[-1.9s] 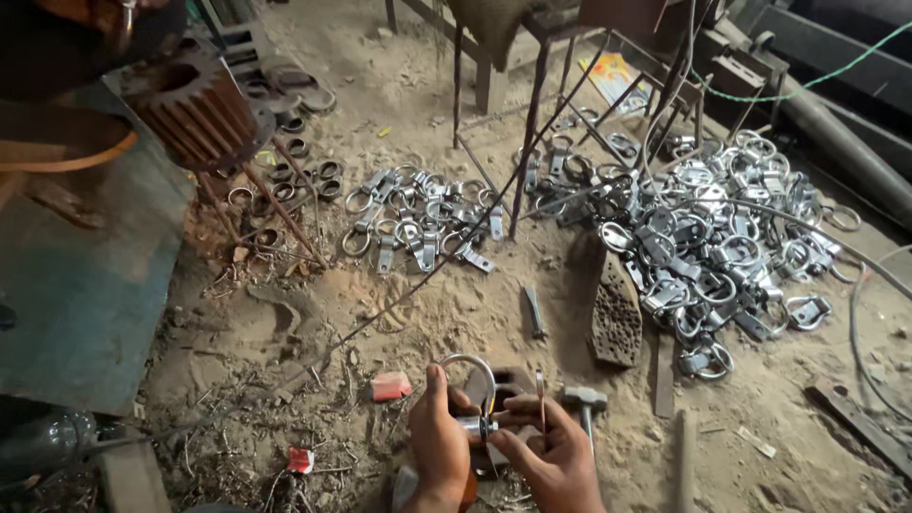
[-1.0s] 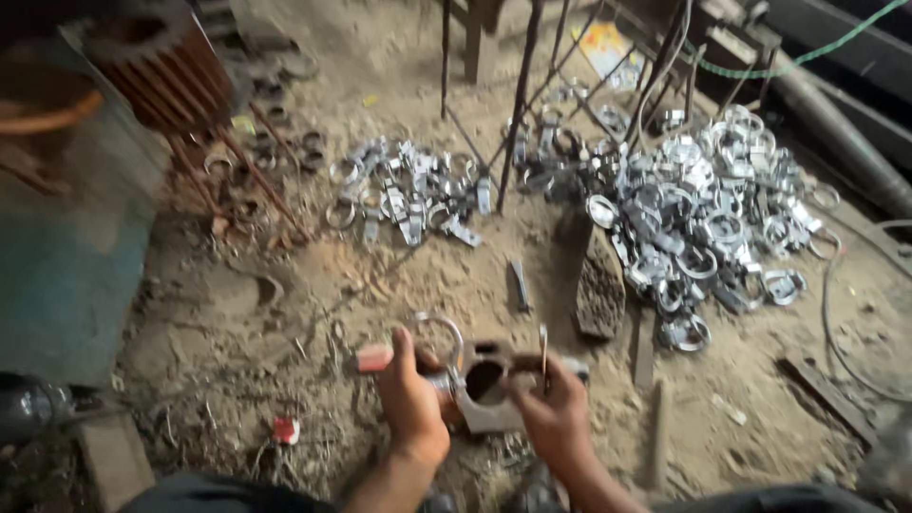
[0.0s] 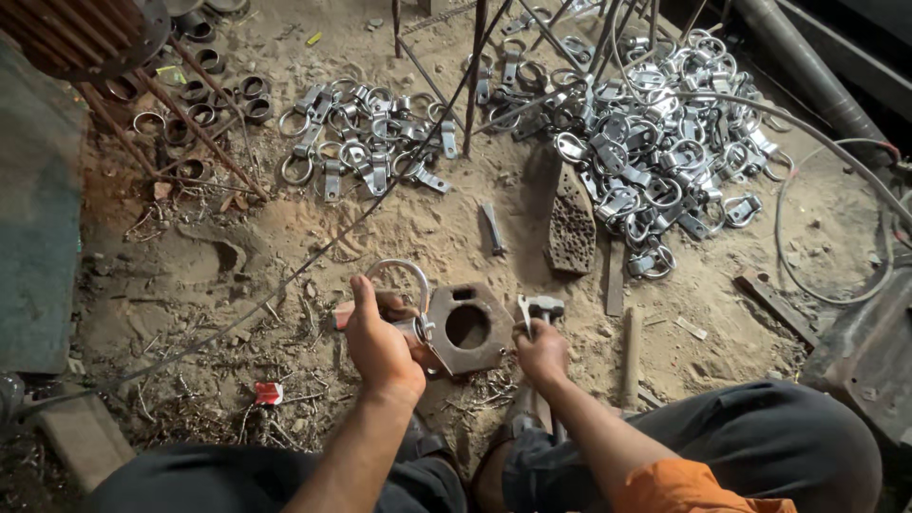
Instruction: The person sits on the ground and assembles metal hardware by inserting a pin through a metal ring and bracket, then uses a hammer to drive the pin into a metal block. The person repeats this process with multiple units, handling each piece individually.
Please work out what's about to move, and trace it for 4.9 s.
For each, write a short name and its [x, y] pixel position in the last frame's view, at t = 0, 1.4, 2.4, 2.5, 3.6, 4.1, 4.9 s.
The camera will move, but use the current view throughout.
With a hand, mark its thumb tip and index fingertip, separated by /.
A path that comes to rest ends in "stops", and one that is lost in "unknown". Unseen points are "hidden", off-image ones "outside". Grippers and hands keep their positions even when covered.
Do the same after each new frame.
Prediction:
U-shaped steel shackle ring: [400, 288] [397, 278] [416, 277] [415, 279] [451, 271] [470, 264] [463, 293]
steel bracket with rolled barrel: [413, 335] [426, 335] [440, 335] [439, 337] [458, 314] [482, 303] [486, 298]
open-ended steel wrench: [527, 321] [534, 273] [491, 326] [510, 319] [486, 315] [508, 313] [500, 332]
steel bolt pin: [429, 328] hidden hidden hidden hidden [454, 291] [450, 284]
left hand: [352, 282]/[387, 304] [360, 269]/[392, 289] [385, 270]/[413, 291] [384, 268]/[412, 290] [420, 271]/[446, 284] [452, 282]/[450, 291] [457, 291]/[449, 274]
right hand: [510, 327]/[514, 322] [533, 306]/[513, 287] [495, 348]/[494, 347] [514, 342]/[505, 335] [467, 348]/[463, 336] [488, 339]/[483, 332] [506, 330]/[495, 337]

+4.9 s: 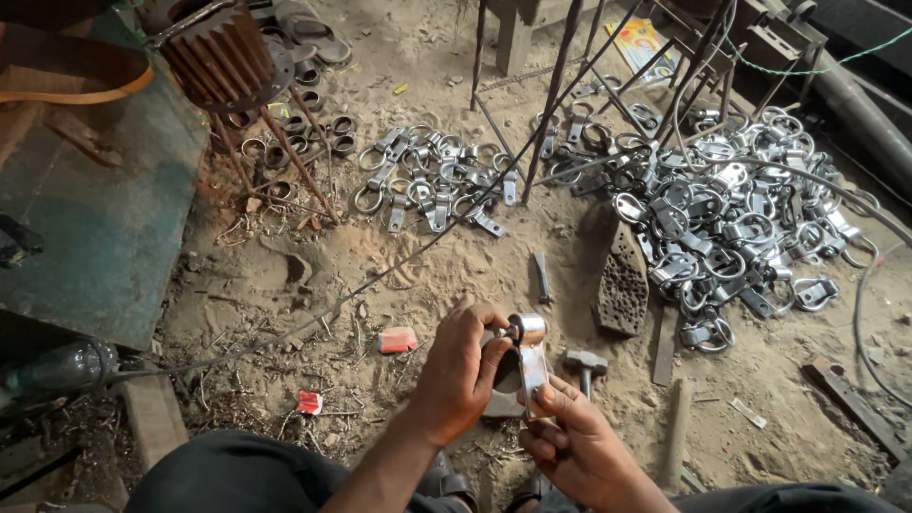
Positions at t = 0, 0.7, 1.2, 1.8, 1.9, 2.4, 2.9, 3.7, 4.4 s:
U-shaped steel shackle ring: [510, 342] [508, 353] [484, 336] [525, 403] [526, 406] [518, 392] [537, 381] [525, 403] [473, 359]
steel bracket with rolled barrel: [532, 351] [518, 345] [472, 323] [531, 375] [534, 380] [539, 381] [551, 373] [543, 372] [536, 390]
open-ended steel wrench: [542, 388] [528, 389] [529, 387] [564, 366] [562, 370] [573, 361] [584, 354] [569, 350] [559, 370]
steel bolt pin: [500, 332] [486, 327] hidden hidden hidden [493, 333] [481, 372] [511, 348] hidden
left hand: [506, 339]/[500, 322] [493, 328]/[491, 319] [444, 305]/[452, 304] [517, 345]/[522, 348] [522, 351]/[524, 352] [471, 323]/[479, 327] [478, 332]/[495, 342] [522, 350]/[545, 373] [476, 338]/[477, 349]
right hand: [549, 386]/[536, 392] [532, 403]/[518, 393] [523, 405]/[514, 425] [535, 387]/[534, 369] [533, 385]/[530, 378] [543, 383]/[538, 368] [556, 379]/[552, 367] [550, 370]/[541, 361] [543, 373]/[535, 381]

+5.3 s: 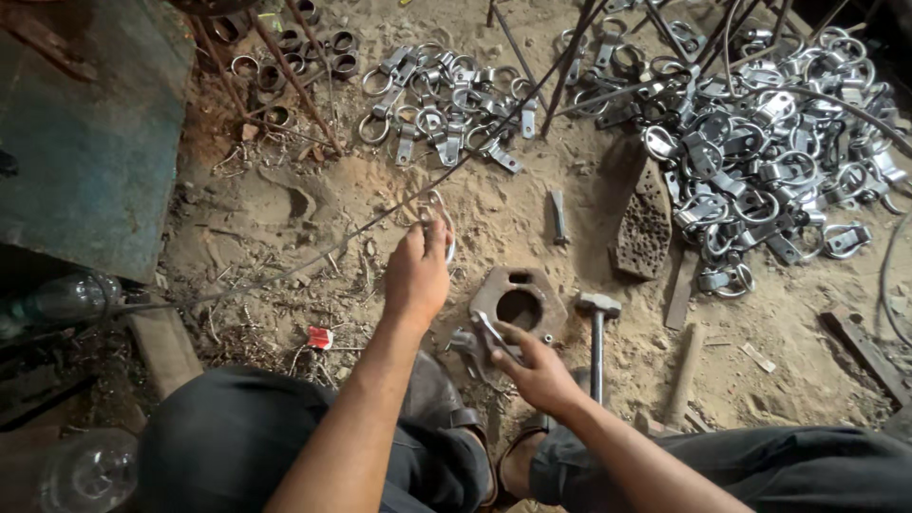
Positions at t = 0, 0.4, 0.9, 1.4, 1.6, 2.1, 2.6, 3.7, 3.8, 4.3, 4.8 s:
U-shaped steel shackle ring: [436, 228] [446, 252] [512, 345] [528, 313] [514, 307] [536, 348] [554, 358] [533, 346] [528, 347] [521, 331] [525, 339]
open-ended steel wrench: [497, 338] [490, 369] [473, 368] [457, 367] [457, 367] [457, 367] [457, 367] [457, 367] [457, 367] [457, 367] hidden
steel-handled hammer: [597, 325] [597, 325] [597, 325] [597, 325] [597, 325] [639, 366] [692, 354] [604, 369] [587, 374] [597, 376] [599, 380]
left hand: [439, 222]/[447, 241] [446, 219]/[442, 236] [522, 299]/[518, 329] [522, 302]/[515, 313] [517, 308]/[504, 308] [532, 354]/[527, 348] [550, 348]/[550, 354] [538, 346]/[529, 335] [535, 344]/[526, 336] [518, 301]/[517, 318] [535, 340]/[526, 329]
right hand: [489, 352]/[492, 322] [486, 388]/[496, 366] [528, 325]/[513, 315] [584, 290]/[561, 295] [615, 321]/[630, 319] [598, 369]/[610, 383] [649, 378]/[623, 387] [573, 372]/[567, 397] [558, 377]/[556, 400] stops

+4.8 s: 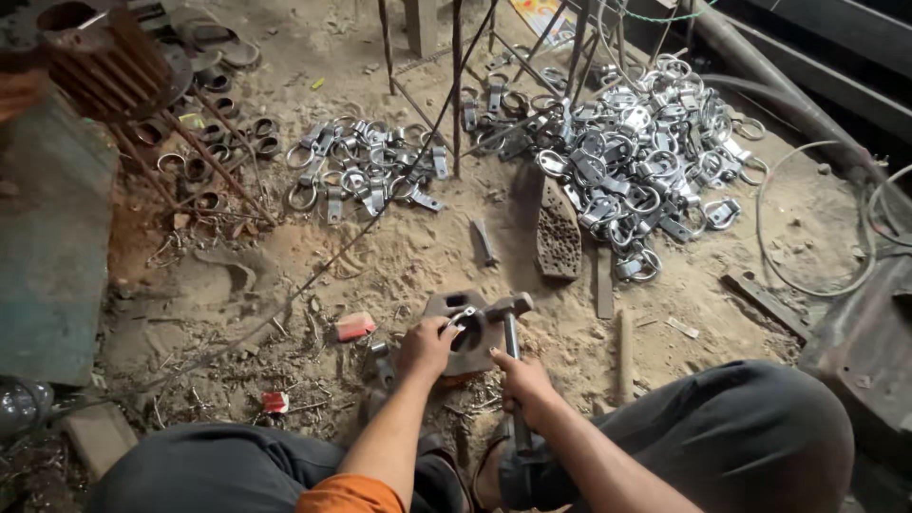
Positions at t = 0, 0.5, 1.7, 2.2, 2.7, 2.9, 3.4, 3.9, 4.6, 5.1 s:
steel-handled hammer: [510, 323] [521, 306] [493, 321] [517, 253] [494, 256] [480, 294] [483, 310] [489, 307] [514, 272] [460, 321]
left hand: [464, 316]/[456, 311] [469, 321]/[464, 315] [453, 302]/[450, 312] [465, 316]/[459, 318] [467, 317]/[459, 323] [452, 315]/[459, 321] [437, 300]/[437, 308] [454, 350]/[442, 328] [456, 302]/[446, 308] [453, 307]/[444, 310]
right hand: [486, 343]/[495, 358] [505, 328]/[503, 348] [483, 337]/[486, 357] [514, 321]/[515, 323] [498, 330]/[501, 328] [500, 354]/[507, 341] [484, 349]/[491, 354] [480, 336]/[483, 348] [508, 317]/[508, 329] [480, 372]/[486, 349]

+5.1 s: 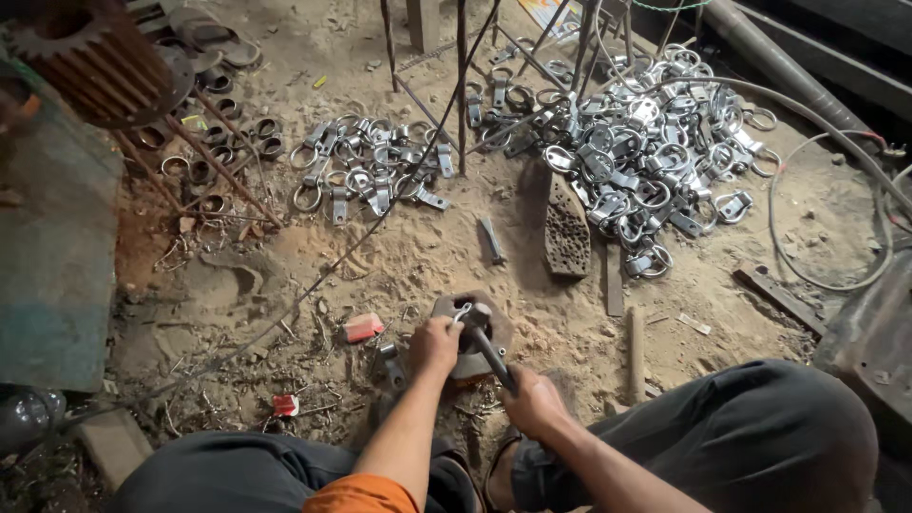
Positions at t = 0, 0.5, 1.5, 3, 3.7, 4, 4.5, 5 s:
U-shaped steel shackle ring: [457, 318] [469, 319] [466, 318] [326, 216] [256, 206] [252, 208] [266, 209] [273, 223]
open-ended steel wrench: hidden hidden hidden [407, 346] [407, 346] [407, 346] [407, 346] [424, 338]
steel-handled hammer: [480, 335] [527, 256] [520, 264] [525, 315] [496, 307] stops
left hand: [466, 313]/[456, 317] [478, 315]/[469, 314] [478, 314]/[468, 316] [300, 234]/[309, 221] [234, 225]/[240, 206] [228, 226]/[237, 211] [244, 232]/[251, 216] [259, 243]/[265, 233]
right hand: [497, 382]/[502, 357] [530, 337]/[544, 312] [526, 349]/[540, 305] [479, 330]/[481, 322] [372, 353]/[382, 354] [361, 351]/[365, 337] [352, 341]/[359, 345] [388, 327]/[393, 327]

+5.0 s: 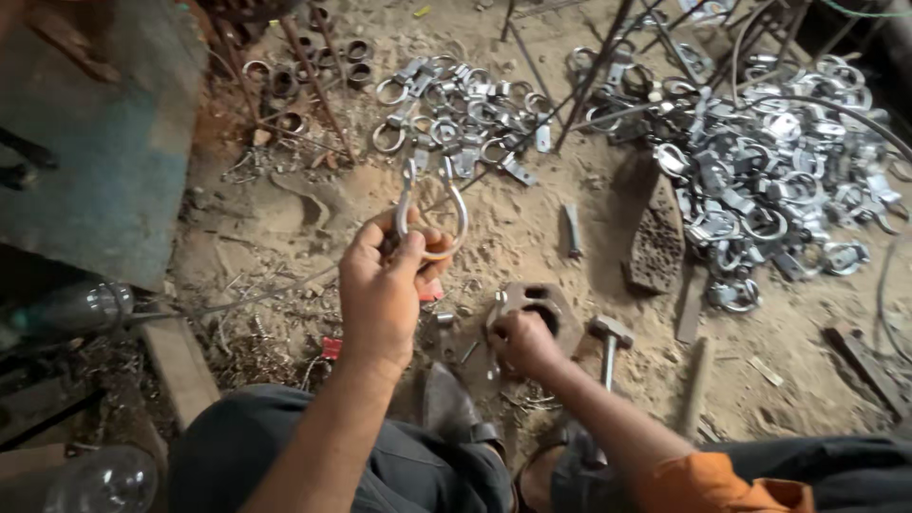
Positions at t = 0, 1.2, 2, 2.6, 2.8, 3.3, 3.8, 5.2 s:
U-shaped steel shackle ring: [432, 217] [431, 242] [463, 285] [546, 331] [549, 321] [561, 351] [582, 363] [588, 375]
steel bracket with rolled barrel: [446, 333] hidden [500, 298] [590, 273] [569, 289] [538, 306] [527, 321] [536, 300]
open-ended steel wrench: [494, 335] [567, 345] stops
left hand: [414, 237]/[419, 225] [392, 210]/[415, 214] [468, 250]/[464, 247] [554, 301]/[548, 299] [558, 291]/[552, 289] [558, 303]/[571, 317] [587, 312]/[587, 333] [590, 305]/[588, 330]
right hand: [488, 334]/[492, 334] [430, 317]/[411, 303] [499, 313]/[495, 283] [646, 280]/[608, 288] [629, 300]/[602, 301] [614, 326]/[610, 285] [609, 336]/[597, 285] [626, 302]/[638, 264]

